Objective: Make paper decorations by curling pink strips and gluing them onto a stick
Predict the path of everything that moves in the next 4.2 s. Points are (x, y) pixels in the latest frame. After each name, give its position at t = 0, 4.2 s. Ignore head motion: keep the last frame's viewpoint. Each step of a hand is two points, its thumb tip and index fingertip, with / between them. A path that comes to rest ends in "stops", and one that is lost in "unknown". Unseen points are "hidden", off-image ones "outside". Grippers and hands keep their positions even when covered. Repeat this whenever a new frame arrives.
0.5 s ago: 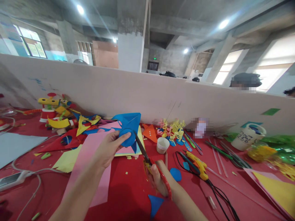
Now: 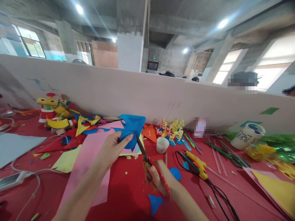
large blue foam offcut: (133, 126) (134, 136)

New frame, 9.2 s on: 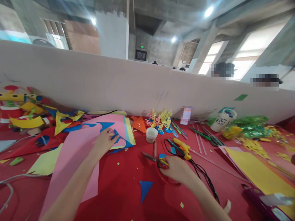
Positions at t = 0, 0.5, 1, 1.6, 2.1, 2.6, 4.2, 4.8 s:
scissors with red and yellow handles: (157, 160) (158, 167) stops
large blue foam offcut: (118, 140) (81, 116) stops
plain blue foam circle: (113, 134) (137, 157) (139, 164) (139, 164) (145, 166) (136, 158) (145, 170) (144, 168)
blue foam circle with holes: (162, 158) (163, 158) (148, 163) (145, 168) (147, 165) hidden hidden hidden
blue triangular foam scrap: (145, 188) (145, 188) (145, 188) (145, 188) (145, 188) (149, 194) hidden hidden
left hand: (119, 135)/(117, 138) (138, 154)/(139, 153) (140, 166)/(141, 166) (140, 164)/(139, 162) (145, 171)/(146, 171) (138, 160)/(137, 161) (145, 171)/(148, 162) (144, 170)/(146, 160)
right hand: (162, 167)/(165, 167) (166, 158)/(163, 151) (154, 170)/(155, 171) (149, 176)/(150, 176) (148, 169)/(152, 161) (147, 190)/(146, 186) (135, 130)/(131, 128) unknown

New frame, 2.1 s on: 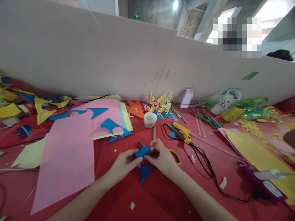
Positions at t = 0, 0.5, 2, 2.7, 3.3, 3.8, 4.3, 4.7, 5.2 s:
scissors with red and yellow handles: (169, 154) (169, 154) (169, 154) (169, 154) (169, 154) (157, 153) (171, 153) (178, 140) (178, 143)
plain blue foam circle: (143, 152) (133, 145) (142, 156) (142, 154) (140, 153) (138, 152) (137, 152) (136, 150) (150, 146)
blue triangular foam scrap: (145, 173) (148, 179) hidden hidden hidden hidden hidden hidden hidden
left hand: (143, 159)/(144, 157) (134, 147)/(134, 149) (143, 158)/(146, 148) (142, 157)/(143, 146) (142, 157)/(144, 149) (139, 152)/(139, 147) (137, 152)/(136, 147) (136, 151)/(135, 144) (149, 148)/(150, 141)
right hand: (146, 155)/(150, 147) (145, 175)/(144, 172) (129, 116)/(126, 114) unknown

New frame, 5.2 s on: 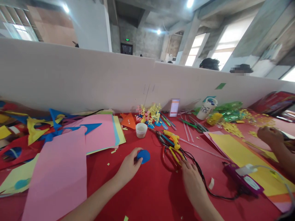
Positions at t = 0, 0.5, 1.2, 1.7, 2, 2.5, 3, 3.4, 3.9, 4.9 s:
plain blue foam circle: (143, 157) (154, 148) stops
wooden-handled awl: hidden hidden hidden hidden hidden (137, 172) (131, 176) (132, 177) (157, 137) hidden
short pale pink straw piece: hidden hidden hidden hidden hidden (153, 159) (142, 159) (141, 167) hidden hidden
small white cup: (142, 130) (142, 130) (142, 130) (142, 130) (142, 130) (142, 130) (142, 130) (142, 130) (142, 130) (153, 130)
left hand: (142, 158)/(143, 151) (152, 144)/(153, 139) (156, 130)/(154, 128) (158, 130)/(162, 129) (159, 151)/(160, 148) (138, 172)/(140, 172) (136, 170)/(138, 169) (137, 173)/(133, 177) (127, 162)/(134, 164) (131, 166)/(135, 171)
right hand: (188, 172)/(179, 162) (191, 174)/(183, 165) (189, 163)/(184, 155) (187, 162)/(184, 160) (187, 161)/(184, 158) (155, 160)/(151, 155) (144, 160)/(142, 158) (143, 164)/(141, 163) (162, 136)/(165, 139) (152, 132)/(152, 131)

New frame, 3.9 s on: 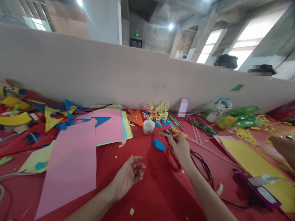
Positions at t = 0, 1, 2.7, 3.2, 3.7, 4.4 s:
small white cup: (148, 127) (160, 127) stops
left hand: (134, 156)/(140, 159) (138, 160)/(141, 166) (140, 162)/(143, 168) (140, 162)/(143, 169) (139, 161)/(143, 168) (144, 167)/(142, 171)
right hand: (170, 134)/(172, 137) (159, 130)/(159, 128) (143, 125)/(146, 123) (143, 127)/(147, 125) (145, 127)/(146, 128) (149, 137)/(151, 143)

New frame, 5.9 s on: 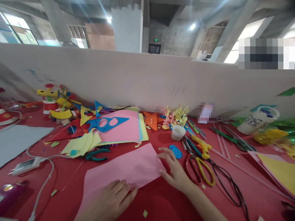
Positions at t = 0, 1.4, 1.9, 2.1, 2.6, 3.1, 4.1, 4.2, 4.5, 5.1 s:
long pink paper sheet: (121, 175) (124, 140) (121, 137) stops
small pale yellow paper rectangle: (76, 146) (78, 149) (95, 141) (130, 167) (150, 151) (147, 154) (141, 153) stops
left hand: (119, 196)/(140, 190) (81, 142)/(79, 139) (102, 132)/(101, 130) (136, 152)/(136, 152) (141, 153)/(150, 152) (155, 167)/(154, 156) (149, 157)/(149, 154) stops
right hand: (159, 168)/(156, 157) (119, 146)/(122, 133) (126, 137)/(126, 132) (148, 145)/(144, 152) (162, 151)/(162, 153) (158, 154)/(159, 157) (157, 158)/(154, 157) stops

